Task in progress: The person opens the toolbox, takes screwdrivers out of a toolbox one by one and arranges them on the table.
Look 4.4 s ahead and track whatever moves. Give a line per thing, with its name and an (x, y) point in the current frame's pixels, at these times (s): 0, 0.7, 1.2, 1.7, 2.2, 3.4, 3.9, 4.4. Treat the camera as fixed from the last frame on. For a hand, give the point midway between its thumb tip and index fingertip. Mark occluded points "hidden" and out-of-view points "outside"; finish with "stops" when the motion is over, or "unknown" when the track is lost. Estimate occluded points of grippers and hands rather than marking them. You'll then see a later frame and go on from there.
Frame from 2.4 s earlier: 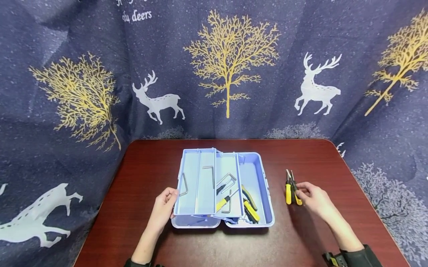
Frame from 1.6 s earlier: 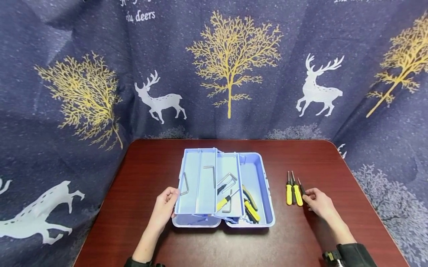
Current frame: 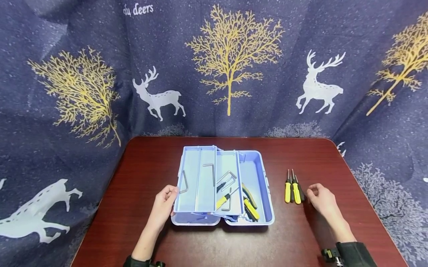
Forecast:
yellow-handled screwdriver: (225, 197) (225, 197) (225, 197) (224, 199) (225, 197) (257, 185) (299, 178) hidden
right hand: (308, 190) (257, 176) (221, 197) (220, 203) (219, 201) (255, 184) (299, 179) unknown

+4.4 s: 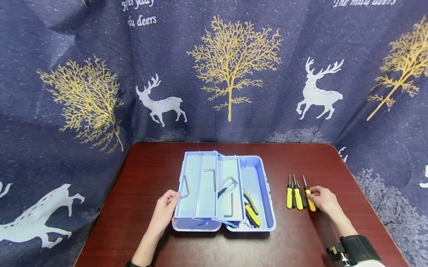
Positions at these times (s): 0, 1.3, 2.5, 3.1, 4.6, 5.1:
black-handled screwdriver: (223, 191) (223, 191) (223, 191) (223, 191) (224, 191) (238, 188)

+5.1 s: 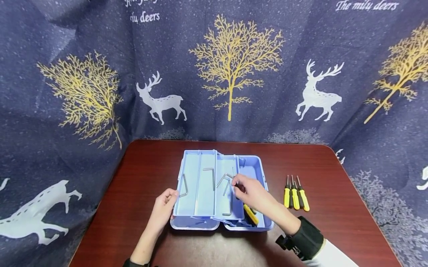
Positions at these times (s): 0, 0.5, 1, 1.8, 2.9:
black-handled screwdriver: (237, 188) (270, 182) (308, 185) (308, 196) (308, 198)
right hand: (233, 188) (272, 186) (309, 187) (311, 198) (310, 197)

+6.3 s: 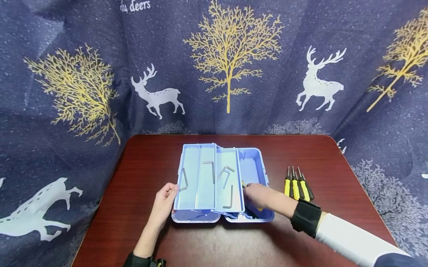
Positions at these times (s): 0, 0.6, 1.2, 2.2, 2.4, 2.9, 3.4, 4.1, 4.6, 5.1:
yellow-handled screwdriver: (255, 203) (265, 192) (276, 179) (317, 187) (315, 185) (310, 183) stops
right hand: (246, 201) (252, 194) (275, 183) (319, 185) (316, 184) (313, 183) (314, 183) (315, 182) (303, 170) (255, 192)

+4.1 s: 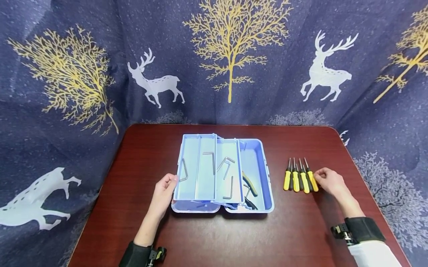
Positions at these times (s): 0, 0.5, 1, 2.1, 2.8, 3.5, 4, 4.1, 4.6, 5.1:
black-handled screwdriver: (249, 202) (249, 202) (249, 202) (250, 202) (250, 193) (266, 176) (307, 167) (314, 168) (319, 179) (316, 178)
right hand: (317, 175) (305, 163) (256, 185) (247, 204) (246, 196) (266, 177) (309, 169) (315, 170) (322, 177) (319, 177)

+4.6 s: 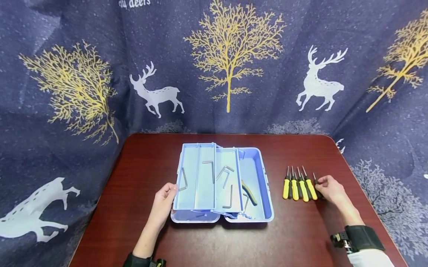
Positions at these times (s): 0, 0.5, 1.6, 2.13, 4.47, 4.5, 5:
right hand: (320, 185) (317, 184) (319, 182) (282, 172) unknown

